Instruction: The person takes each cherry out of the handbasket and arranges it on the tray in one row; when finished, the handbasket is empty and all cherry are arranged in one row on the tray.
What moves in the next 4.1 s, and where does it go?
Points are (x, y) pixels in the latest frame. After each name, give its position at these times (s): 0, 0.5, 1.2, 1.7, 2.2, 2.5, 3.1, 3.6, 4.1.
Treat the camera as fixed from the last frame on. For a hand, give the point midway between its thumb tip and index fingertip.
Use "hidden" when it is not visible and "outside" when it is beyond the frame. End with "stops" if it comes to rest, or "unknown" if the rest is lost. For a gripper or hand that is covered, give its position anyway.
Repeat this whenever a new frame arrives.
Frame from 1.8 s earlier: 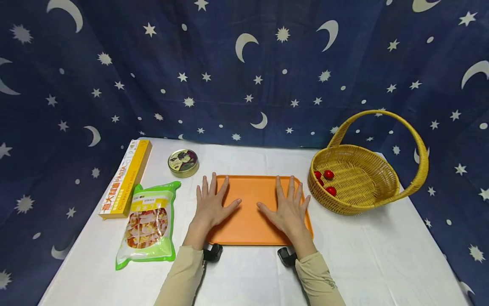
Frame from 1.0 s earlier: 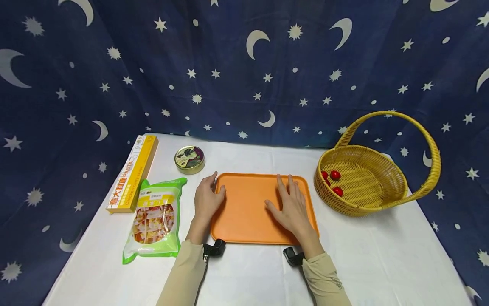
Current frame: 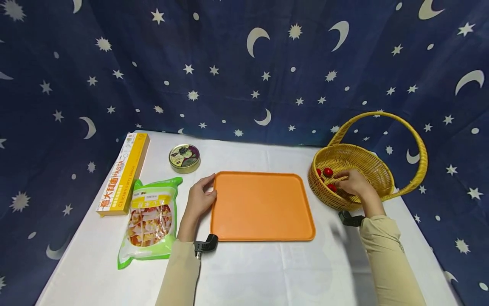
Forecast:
red cherry: (332, 187) (331, 186) (334, 170) (288, 168) (256, 176) (253, 175) (244, 179) stops
right hand: (338, 181) (335, 188) (336, 167) (291, 167) (257, 176) (253, 175) (244, 181) stops

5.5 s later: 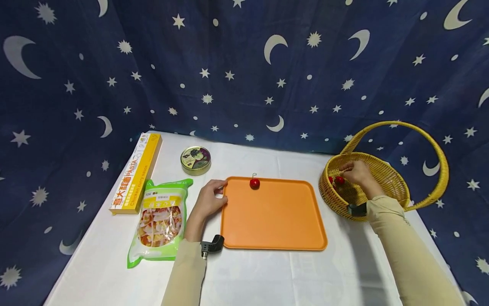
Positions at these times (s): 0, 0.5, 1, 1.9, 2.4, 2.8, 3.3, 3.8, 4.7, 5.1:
red cherry: (340, 180) (340, 181) (346, 176) (273, 178) (265, 183) stops
right hand: (345, 173) (342, 181) (347, 176) (274, 179) (266, 184) (269, 181) (311, 162) (340, 171) (332, 181) (332, 184)

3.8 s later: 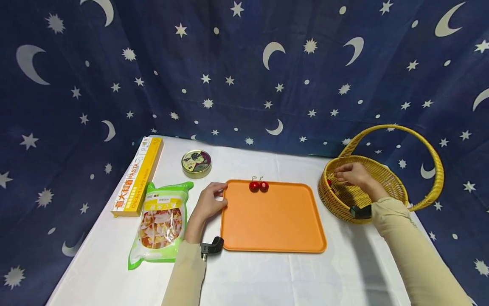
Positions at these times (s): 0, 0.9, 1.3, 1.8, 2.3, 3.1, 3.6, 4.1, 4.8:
red cherry: (329, 183) (331, 183) (332, 183) (332, 173) (298, 177) (275, 186) stops
right hand: (338, 173) (330, 184) (330, 186) (333, 171) (299, 175) (277, 187) (277, 185) (276, 185) (295, 169)

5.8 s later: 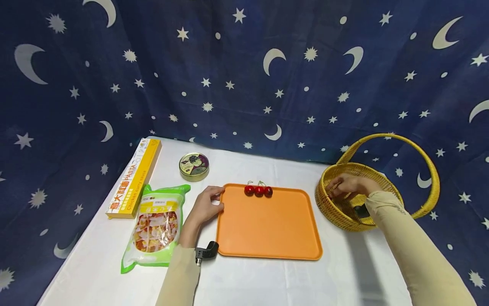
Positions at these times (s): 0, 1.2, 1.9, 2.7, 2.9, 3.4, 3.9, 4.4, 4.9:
red cherry: hidden (344, 183) (313, 184) (279, 194) stops
right hand: (332, 194) (346, 180) (315, 183) (283, 192) (282, 192) (283, 193) (297, 183) (332, 179) (337, 205)

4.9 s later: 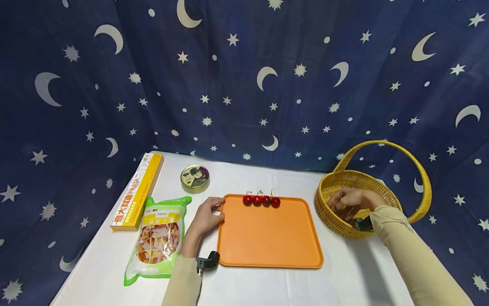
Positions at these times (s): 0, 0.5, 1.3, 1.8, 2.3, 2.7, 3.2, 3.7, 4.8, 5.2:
red cherry: hidden hidden (331, 198) (318, 193) (291, 197) (286, 201) stops
right hand: (335, 211) (334, 214) (335, 202) (322, 196) (294, 200) (288, 202) (287, 202) (297, 192) (338, 214) (339, 217)

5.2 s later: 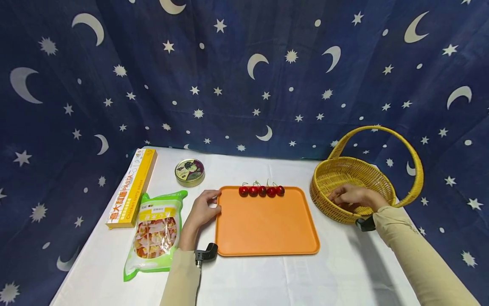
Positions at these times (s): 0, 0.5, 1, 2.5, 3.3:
red cherry: hidden hidden (335, 196) (289, 185) (288, 192)
right hand: (335, 205) (336, 210) (334, 194) (291, 186) (291, 189)

